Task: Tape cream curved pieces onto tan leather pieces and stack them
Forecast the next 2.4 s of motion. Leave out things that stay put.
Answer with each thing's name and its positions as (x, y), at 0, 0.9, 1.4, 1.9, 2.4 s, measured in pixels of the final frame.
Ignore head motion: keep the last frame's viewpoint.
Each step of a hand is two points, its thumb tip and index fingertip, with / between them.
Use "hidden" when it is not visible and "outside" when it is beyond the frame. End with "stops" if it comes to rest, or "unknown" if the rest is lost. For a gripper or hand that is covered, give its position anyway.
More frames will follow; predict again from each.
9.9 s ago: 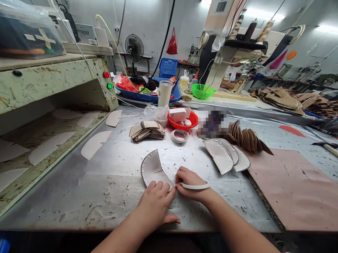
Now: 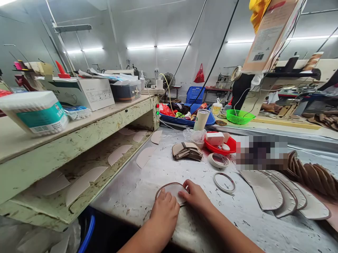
curved tan leather piece: (172, 194) (169, 195) (170, 199) (173, 198) (171, 214)
left hand: (174, 209)/(176, 203) (177, 215)/(182, 203) (193, 242)/(177, 203) (187, 220)/(176, 199) (156, 197)/(169, 191)
right hand: (181, 192)/(182, 189) (179, 213)/(174, 190) (178, 187)/(181, 191) (177, 188)/(179, 193) (174, 194)/(173, 176)

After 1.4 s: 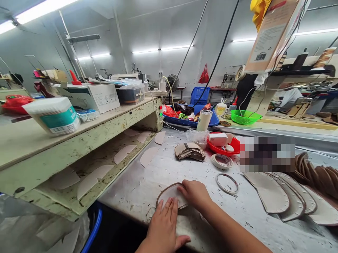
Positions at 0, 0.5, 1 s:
curved tan leather piece: (172, 197) (174, 196) (171, 209)
left hand: (192, 238)/(178, 201) (187, 216)/(177, 196) (156, 193)/(169, 188)
right hand: (179, 186)/(183, 189) (178, 186)/(180, 191) (175, 191)/(173, 174)

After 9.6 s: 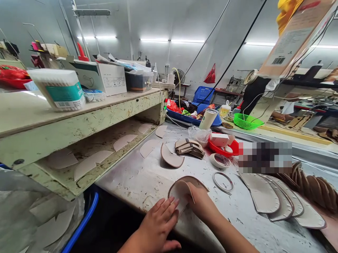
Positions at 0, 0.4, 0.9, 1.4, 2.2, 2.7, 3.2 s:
curved tan leather piece: (186, 190) (185, 187) (186, 186) (185, 183) (189, 181) (186, 179) (183, 182)
cream half-moon piece: (180, 193) (183, 188) (184, 188) (185, 184) (189, 181) (186, 179) (183, 182)
left hand: (180, 250)/(178, 214) (192, 247)/(185, 210) (195, 225)/(188, 198) (192, 199)/(192, 192) (190, 199)/(193, 193) (189, 200)/(191, 193) (183, 198)/(183, 188)
right hand: (189, 197)/(181, 187) (193, 191)/(185, 184) (193, 190)/(188, 189) (195, 182)/(196, 186) (195, 184)/(195, 178) (197, 201)/(189, 182) (188, 209)/(183, 187)

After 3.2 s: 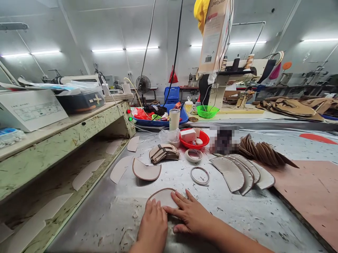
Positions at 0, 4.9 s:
thin white tape roll: (200, 176) (220, 223)
curved tan leather piece: (163, 200) (170, 201)
cream half-moon piece: (163, 201) (170, 202)
left hand: (165, 221)/(164, 207) outside/(170, 231)
right hand: (171, 233)/(163, 207) (188, 217)/(185, 216)

